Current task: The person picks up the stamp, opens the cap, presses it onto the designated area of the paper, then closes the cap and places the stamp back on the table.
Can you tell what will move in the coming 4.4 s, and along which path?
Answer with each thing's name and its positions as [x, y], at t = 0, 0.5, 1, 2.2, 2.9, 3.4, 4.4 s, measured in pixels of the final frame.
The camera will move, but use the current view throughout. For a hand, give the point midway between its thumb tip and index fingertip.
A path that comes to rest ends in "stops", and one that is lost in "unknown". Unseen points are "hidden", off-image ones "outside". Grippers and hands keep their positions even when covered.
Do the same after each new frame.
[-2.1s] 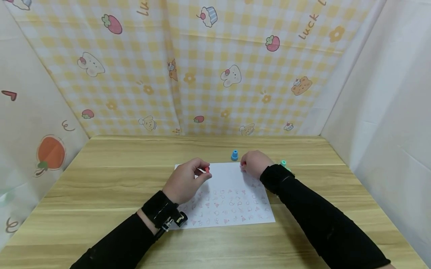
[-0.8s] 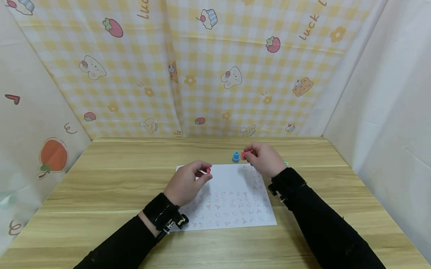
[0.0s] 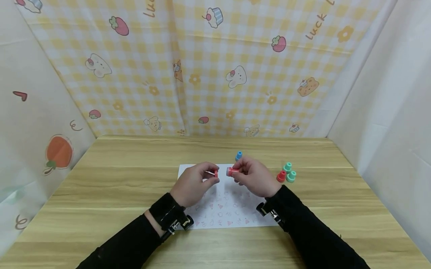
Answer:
red toy stamp: [231, 172] [226, 177] [225, 179] [225, 180] [225, 180] [225, 179] [246, 151]
red stamp cap: [216, 173] [219, 177] [220, 179] [220, 180] [220, 180] [220, 179] [244, 153]
left hand: [217, 176] [220, 179] [221, 181] [222, 184] [222, 183] [222, 181] [213, 178]
right hand: [230, 175] [225, 181] [223, 183] [223, 185] [223, 184] [223, 183] [245, 151]

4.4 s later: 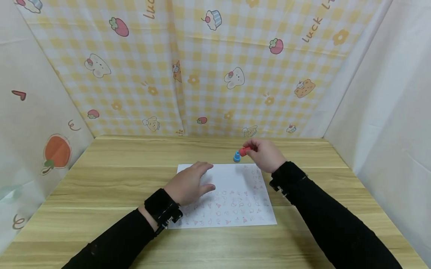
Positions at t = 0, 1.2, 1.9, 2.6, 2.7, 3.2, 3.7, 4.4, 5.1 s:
red stamp cap: [242, 152] [244, 160] stops
red toy stamp: [279, 176] [279, 176] [279, 176] [279, 176] [279, 176] [279, 176] [279, 179] [277, 177] [267, 173]
red stamp cap: [278, 179] [278, 179] [278, 179] [278, 179] [278, 179] [278, 179] [278, 180] [276, 178] [266, 175]
right hand: [243, 151] [242, 152] [243, 152] [266, 155] [269, 159] [275, 171] [276, 175] [275, 174] [264, 171]

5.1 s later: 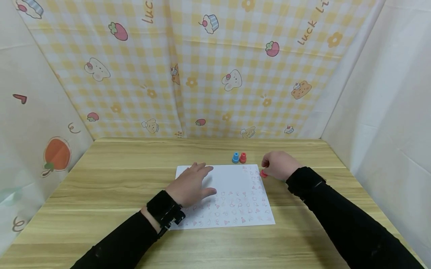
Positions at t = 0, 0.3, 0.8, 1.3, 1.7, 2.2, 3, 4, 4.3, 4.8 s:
red toy stamp: [264, 173] [256, 173] [245, 175] [232, 177] [225, 179] stops
red stamp cap: [263, 175] [256, 175] [243, 176] [230, 179] [223, 180] [220, 181] stops
right hand: [262, 172] [256, 172] [244, 175] [232, 177] [225, 178] [223, 180] [220, 182] stops

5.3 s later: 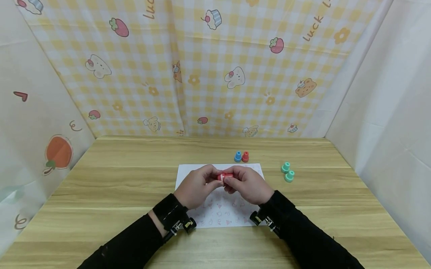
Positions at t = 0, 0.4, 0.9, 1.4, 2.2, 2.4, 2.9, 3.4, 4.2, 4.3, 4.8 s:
red toy stamp: [226, 177] [230, 172] [237, 169] [250, 162] [250, 171] [250, 172] [249, 173] [249, 174] [248, 172] stops
right hand: [219, 180] [227, 173] [236, 168] [248, 162] [247, 171] [247, 172] stops

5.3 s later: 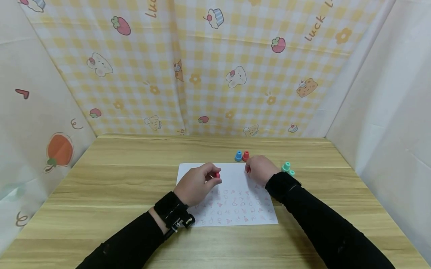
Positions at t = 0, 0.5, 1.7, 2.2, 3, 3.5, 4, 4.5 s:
red toy stamp: [248, 170] [248, 170] [249, 170] [254, 163] [242, 163] [230, 172] [226, 175] [226, 176]
right hand: [246, 174] [246, 174] [245, 174] [250, 165] [240, 164] [228, 173] [225, 176] [224, 178]

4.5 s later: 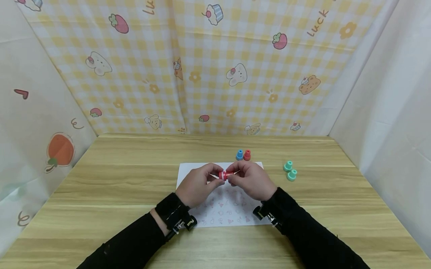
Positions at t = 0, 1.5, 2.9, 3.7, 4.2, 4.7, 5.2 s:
red toy stamp: [226, 176] [225, 176] [224, 177] [241, 167] [259, 151] stops
red stamp cap: [221, 176] [220, 176] [220, 177] [237, 168] [256, 154] [258, 153] [256, 155]
left hand: [222, 178] [221, 180] [223, 181] [216, 174] [210, 172] stops
right hand: [225, 177] [223, 180] [223, 180] [240, 168] [259, 152] stops

